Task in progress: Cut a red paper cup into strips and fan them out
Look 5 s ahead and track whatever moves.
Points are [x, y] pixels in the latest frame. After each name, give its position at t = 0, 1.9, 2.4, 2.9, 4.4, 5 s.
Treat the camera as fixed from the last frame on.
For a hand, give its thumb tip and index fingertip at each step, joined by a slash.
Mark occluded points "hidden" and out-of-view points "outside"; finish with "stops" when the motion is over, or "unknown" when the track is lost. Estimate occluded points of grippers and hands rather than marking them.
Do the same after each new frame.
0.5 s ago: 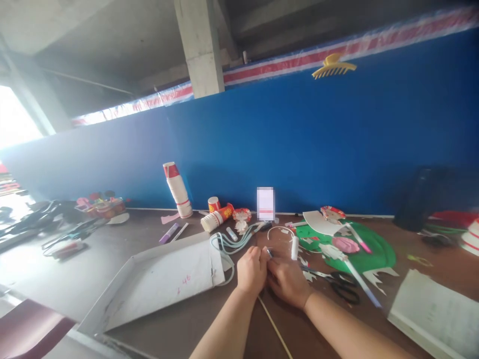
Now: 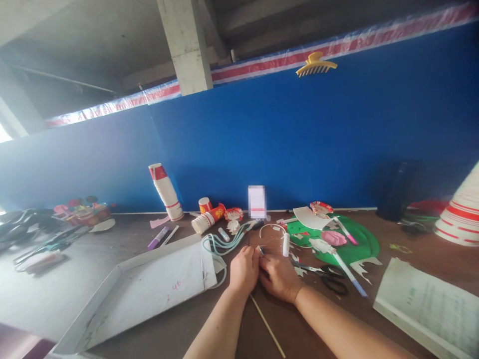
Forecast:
left hand: [256, 249]/[257, 260] [196, 219]/[192, 221] unknown
right hand: [260, 271]/[257, 268] [262, 263]/[257, 266] [261, 264]/[257, 266] [261, 263]/[256, 266] [260, 207]/[258, 210] [264, 202]/[263, 205]

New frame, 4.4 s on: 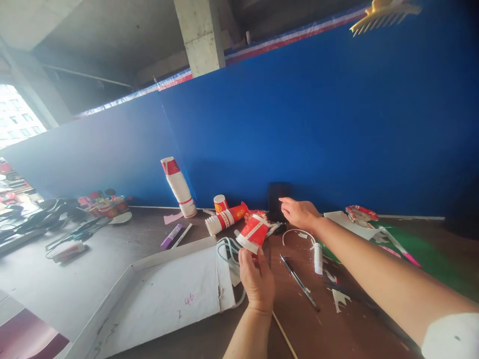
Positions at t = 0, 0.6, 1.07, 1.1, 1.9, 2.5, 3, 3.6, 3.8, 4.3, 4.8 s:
red paper cup: [254, 231] [253, 231] [254, 232] [254, 233] [260, 235] [269, 240] [272, 236] [298, 241] [296, 243] [265, 230] [257, 228]
black-handled scissors: [350, 289] [350, 289] [350, 289] [350, 289] [365, 288] [367, 272] [307, 249] [316, 250] [314, 252] [295, 266] [296, 272]
left hand: [256, 250]/[257, 257] [257, 249]/[258, 259] [259, 250]/[259, 259] [259, 250]/[259, 259] [267, 254]/[270, 260] [271, 254]/[269, 256] [278, 256]/[276, 255] [280, 252]/[287, 258] [281, 255]/[284, 259] [266, 249]/[267, 248] [259, 246]/[258, 243]
right hand: [283, 209]/[280, 212] [287, 204]/[285, 207] [287, 204]/[285, 206] [287, 204]/[285, 207] [421, 327]/[391, 316] [390, 317]/[396, 310] [301, 259]/[306, 262] [317, 262]/[321, 262] [316, 263]/[320, 264] [291, 284]/[299, 281] [290, 291]/[285, 277]

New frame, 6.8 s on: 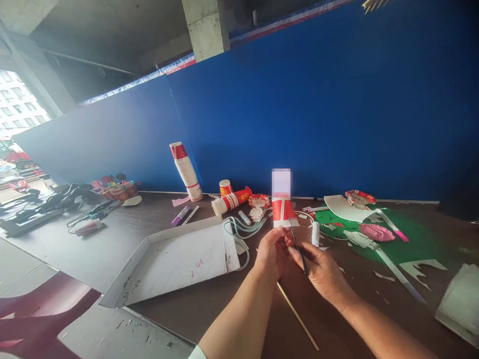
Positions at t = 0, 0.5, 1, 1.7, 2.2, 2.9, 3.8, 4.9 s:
red paper cup: [284, 213] [279, 215] [283, 219] [284, 221] [285, 220] [286, 220] [297, 217] [277, 223]
black-handled scissors: [297, 247] [292, 248] [295, 247] [297, 244] [297, 243] [298, 241] [306, 243] [311, 249]
left hand: [282, 227]/[287, 230] [276, 223]/[281, 234] [284, 226]/[286, 239] [286, 228]/[290, 241] [287, 229]/[291, 240] [288, 229]/[293, 241] [271, 218]/[279, 232] [264, 214]/[260, 212]
right hand: [289, 249]/[286, 248] [286, 253]/[281, 247] [288, 250]/[285, 245] [290, 247]/[290, 238] [290, 246]/[293, 242] [289, 244]/[295, 243] [297, 247]/[300, 240] [302, 253]/[301, 252]

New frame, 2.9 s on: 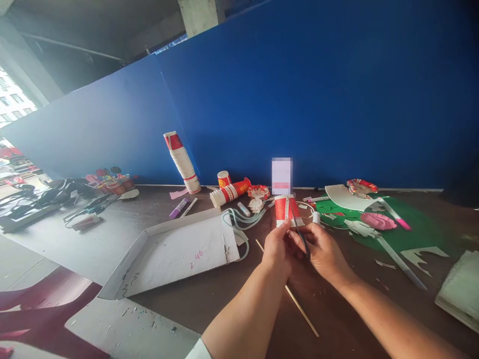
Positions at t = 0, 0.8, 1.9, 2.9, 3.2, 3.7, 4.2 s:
red paper cup: [287, 210] [298, 207] [278, 213] [278, 209] stops
black-handled scissors: [299, 231] [307, 233] [313, 239] [309, 231] stops
left hand: [289, 219]/[294, 232] [271, 208]/[279, 223] [264, 205]/[259, 203] [275, 211]/[272, 205] [276, 211]/[272, 204] [276, 210]/[271, 203] [267, 206]/[259, 205]
right hand: [290, 234]/[295, 233] [297, 237]/[300, 230] [304, 243]/[302, 242] [302, 233]/[298, 229] [302, 234]/[300, 230] [302, 237]/[304, 234] [303, 238]/[306, 233]

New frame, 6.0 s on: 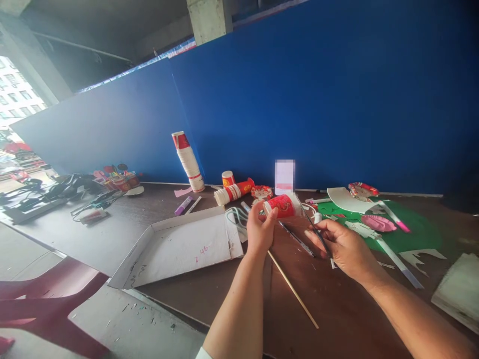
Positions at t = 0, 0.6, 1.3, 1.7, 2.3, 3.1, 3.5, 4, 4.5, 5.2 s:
left hand: [276, 208]/[265, 200] [279, 209]/[270, 200] [275, 209]/[266, 197] [269, 204]/[262, 199] [278, 209]/[271, 202] [282, 212]/[270, 199] [285, 213]/[274, 200] [283, 212]/[273, 200] [280, 213]/[270, 198] [285, 214]/[274, 199]

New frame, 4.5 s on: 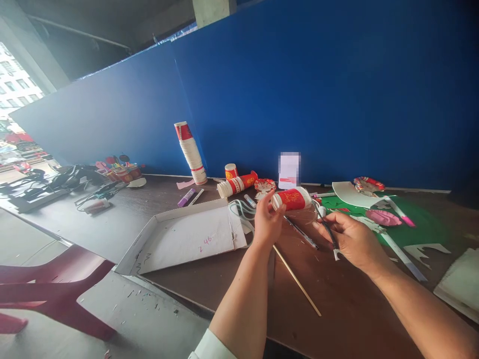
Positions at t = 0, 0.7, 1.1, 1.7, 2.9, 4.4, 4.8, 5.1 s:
red paper cup: [291, 199] [295, 202] [293, 201] [292, 201] [295, 205] [300, 209] stops
black-handled scissors: [324, 220] [327, 221] [325, 222] [325, 222] [329, 228] [333, 231] stops
left hand: [285, 205]/[275, 190] [290, 207]/[279, 192] [289, 206]/[278, 191] [286, 206]/[276, 191] [290, 209]/[280, 193] [293, 211]/[286, 197] [293, 211]/[289, 198] [293, 209]/[282, 195]
right hand: [313, 226]/[318, 225] [313, 224]/[320, 224] [314, 226]/[318, 223] [314, 227]/[319, 225] [319, 234]/[325, 237] [322, 234]/[327, 237] [323, 235]/[329, 237] [323, 234]/[331, 238]

